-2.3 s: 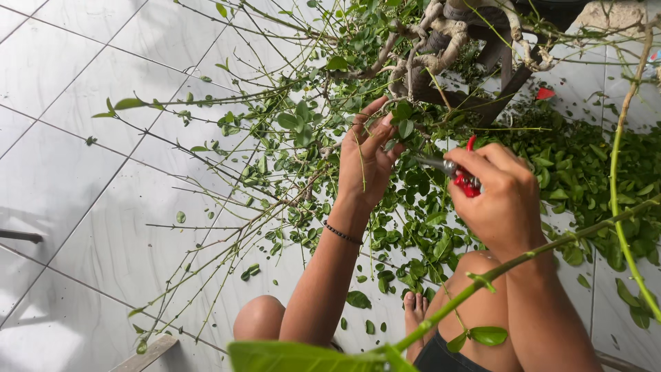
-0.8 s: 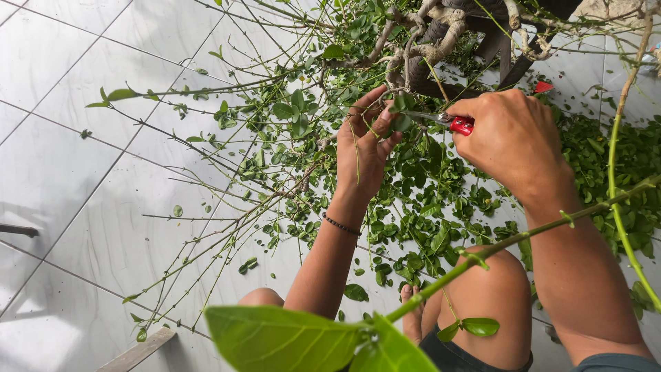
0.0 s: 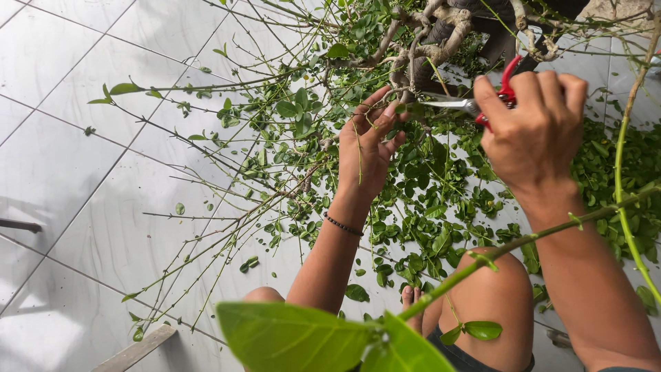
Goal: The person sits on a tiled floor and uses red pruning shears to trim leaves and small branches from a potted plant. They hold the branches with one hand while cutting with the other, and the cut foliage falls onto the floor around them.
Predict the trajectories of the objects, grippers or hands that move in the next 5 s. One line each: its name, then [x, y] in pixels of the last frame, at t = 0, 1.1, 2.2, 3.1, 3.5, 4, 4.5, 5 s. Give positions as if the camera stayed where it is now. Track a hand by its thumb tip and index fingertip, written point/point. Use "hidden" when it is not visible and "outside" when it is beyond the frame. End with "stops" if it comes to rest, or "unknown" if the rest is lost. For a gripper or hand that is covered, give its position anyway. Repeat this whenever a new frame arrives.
red pruning shears: [485, 104] [480, 123] [539, 147] [457, 198] [453, 178] [449, 181] [471, 190] [471, 191]
left hand: [394, 114]/[388, 88] [401, 119]/[392, 90] [450, 337]/[444, 345] [413, 153]/[401, 150] [408, 149]/[402, 149] [408, 151]/[403, 148] [424, 151]/[415, 147] [423, 151]/[410, 145]
right hand: [510, 89]/[482, 74] [478, 122]/[470, 100] [516, 140]/[519, 127] [440, 191]/[440, 208] [436, 180]/[446, 201] [431, 182]/[437, 200] [448, 175]/[452, 202] [448, 183]/[458, 205]

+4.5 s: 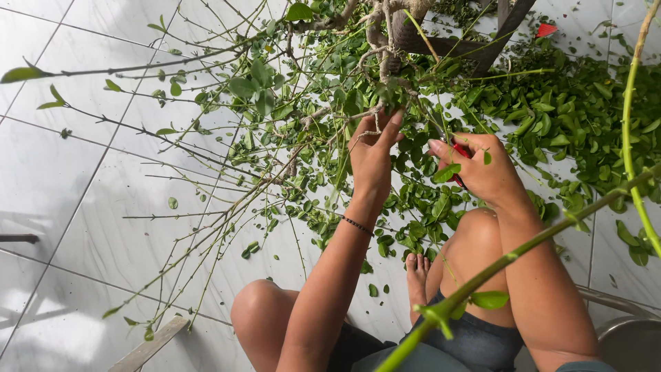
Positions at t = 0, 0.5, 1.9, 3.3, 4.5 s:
red pruning shears: [455, 155] [456, 156] [423, 154] [413, 161] [407, 165]
left hand: [401, 118]/[393, 114] [400, 119]/[387, 113] [372, 120]/[370, 121] [371, 122]/[372, 119] [372, 127]/[368, 121]
right hand: [429, 142]/[437, 170] [431, 150]/[443, 173] [400, 150]/[407, 170] [400, 148]/[399, 169] [395, 146]/[392, 168]

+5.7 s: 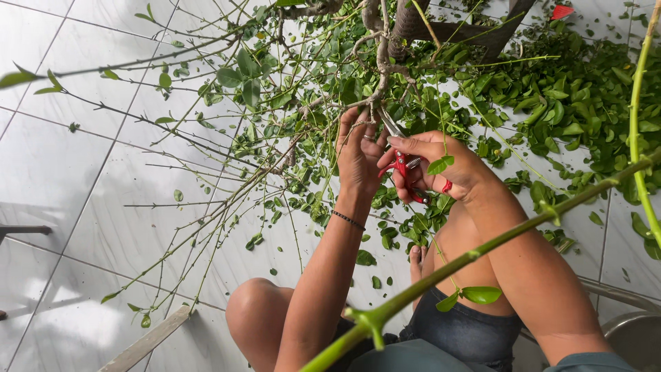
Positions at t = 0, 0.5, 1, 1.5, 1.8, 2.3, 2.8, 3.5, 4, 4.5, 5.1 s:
left hand: [366, 123]/[358, 111] [366, 121]/[359, 108] [366, 123]/[358, 112] [365, 122]/[359, 112] [365, 119]/[361, 110] [370, 117]/[357, 107] [363, 112]/[355, 100] [364, 117]/[363, 107] [375, 121]/[365, 95] [366, 124]/[360, 104] [363, 117]/[362, 105]

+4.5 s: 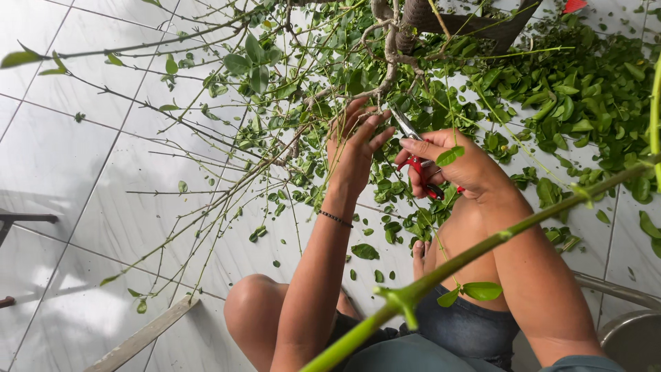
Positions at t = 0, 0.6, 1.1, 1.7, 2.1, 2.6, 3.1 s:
red pruning shears: [415, 158] [406, 152] [403, 147] [440, 163] [476, 156] [460, 157] [467, 155]
left hand: [375, 116]/[368, 96] [371, 110]/[370, 98] [365, 118]/[369, 110] [387, 111]/[373, 70] [387, 103]/[386, 93] [388, 128]/[386, 144] [373, 235]/[373, 225]
right hand: [405, 142]/[399, 161] [393, 135]/[391, 153] [385, 139]/[385, 158] [427, 161]/[424, 175] [470, 156]/[472, 169] [457, 168]/[476, 155] [452, 165]/[479, 168]

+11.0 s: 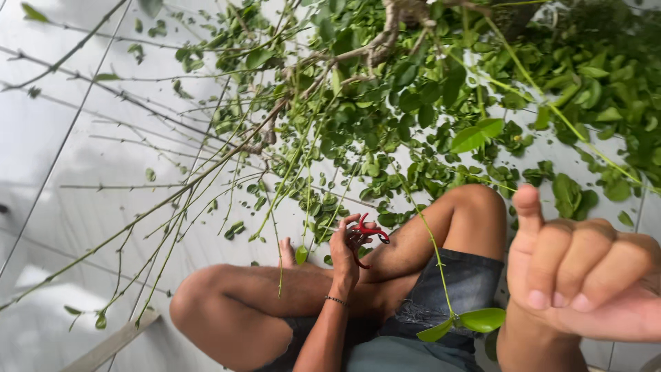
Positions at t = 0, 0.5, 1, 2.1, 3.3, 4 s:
red pruning shears: [362, 234] [366, 238] [453, 228] [557, 246] [474, 209] [446, 200]
left hand: [342, 221]/[359, 216] [351, 230]/[367, 228] [434, 227]/[457, 201] [426, 161]/[430, 164] [410, 220]/[395, 188] [407, 222]/[386, 188]
right hand: outside/[588, 308] [500, 254]/[552, 225] [432, 295]/[453, 215] [543, 237]/[550, 221] [479, 192]/[495, 193] [456, 188]/[467, 196]

